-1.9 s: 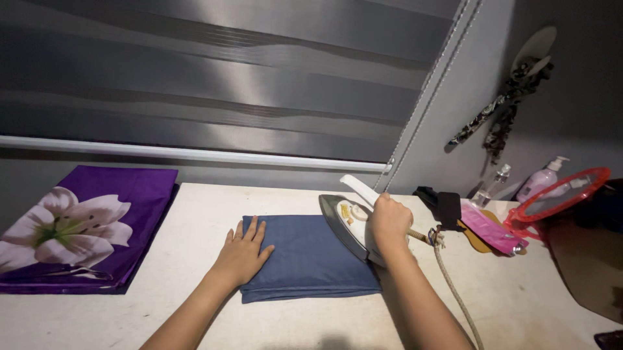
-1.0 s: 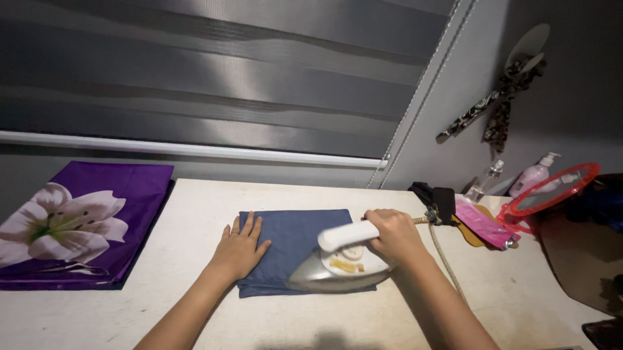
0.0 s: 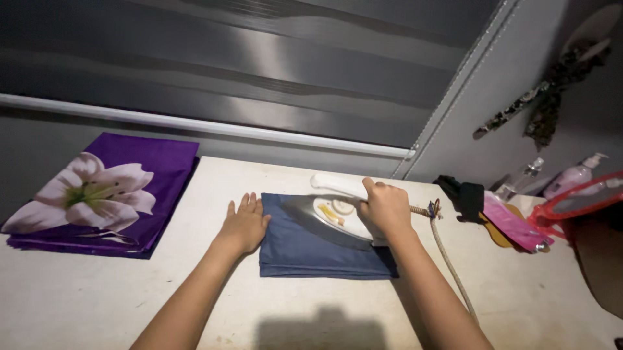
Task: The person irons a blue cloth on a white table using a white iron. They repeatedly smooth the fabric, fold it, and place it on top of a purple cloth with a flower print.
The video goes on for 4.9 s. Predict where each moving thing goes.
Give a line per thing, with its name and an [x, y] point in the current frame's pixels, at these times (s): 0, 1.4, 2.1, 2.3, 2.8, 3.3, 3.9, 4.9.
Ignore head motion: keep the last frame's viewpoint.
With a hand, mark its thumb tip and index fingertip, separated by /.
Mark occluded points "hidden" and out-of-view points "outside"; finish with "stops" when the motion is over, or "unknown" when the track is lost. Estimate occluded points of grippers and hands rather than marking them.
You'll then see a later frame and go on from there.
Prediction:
white clothes iron: [343, 212] [363, 230] [433, 238] [458, 234] [555, 252] [582, 271] outside outside
folded blue cloth: [316, 241] [316, 241] [331, 238] [355, 234] [537, 251] [606, 248] [573, 254] [486, 179]
left hand: [267, 216]/[258, 199] [274, 219]/[256, 202] [292, 216]/[282, 180] [326, 206]/[339, 183] [577, 217]/[578, 172] outside [565, 238]/outside [400, 137]/[375, 101]
right hand: [365, 202]/[369, 190] [394, 215]/[395, 202] [470, 229]/[474, 226] [500, 234]/[506, 231] [574, 259]/[573, 266] [596, 276]/[604, 279] outside outside

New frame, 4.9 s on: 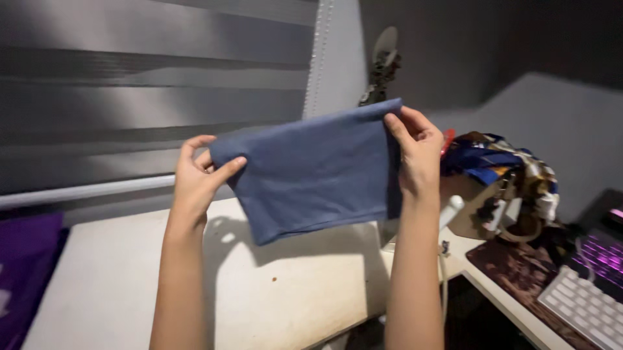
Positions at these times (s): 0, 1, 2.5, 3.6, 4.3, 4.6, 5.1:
folded blue cloth: [313, 175] [81, 242] outside outside outside outside outside
left hand: [242, 161]/[215, 136] [58, 211]/[47, 208] outside outside outside outside outside
right hand: [388, 119]/[391, 106] [201, 155]/[201, 139] [17, 248]/[18, 235] outside/[19, 273] outside outside outside

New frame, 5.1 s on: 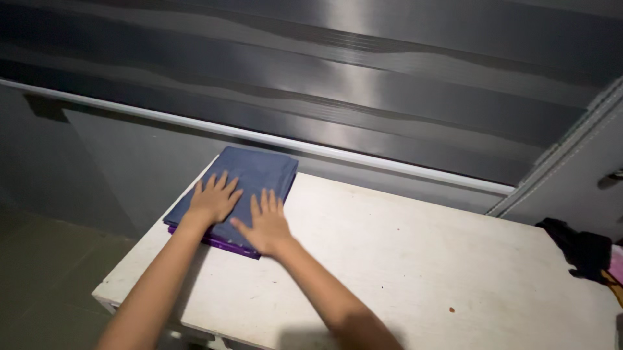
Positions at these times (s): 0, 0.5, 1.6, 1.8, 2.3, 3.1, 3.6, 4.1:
left hand: [239, 192]/[236, 174] [243, 188]/[239, 174] [256, 178]/[249, 160] [274, 190]/[263, 172] [346, 310]/[350, 288] outside outside [452, 343]/[454, 343]
right hand: [230, 220]/[255, 193] [253, 202]/[262, 180] [288, 226]/[303, 196] [301, 236]/[314, 204] [372, 288]/[371, 261] outside outside outside/[462, 349]

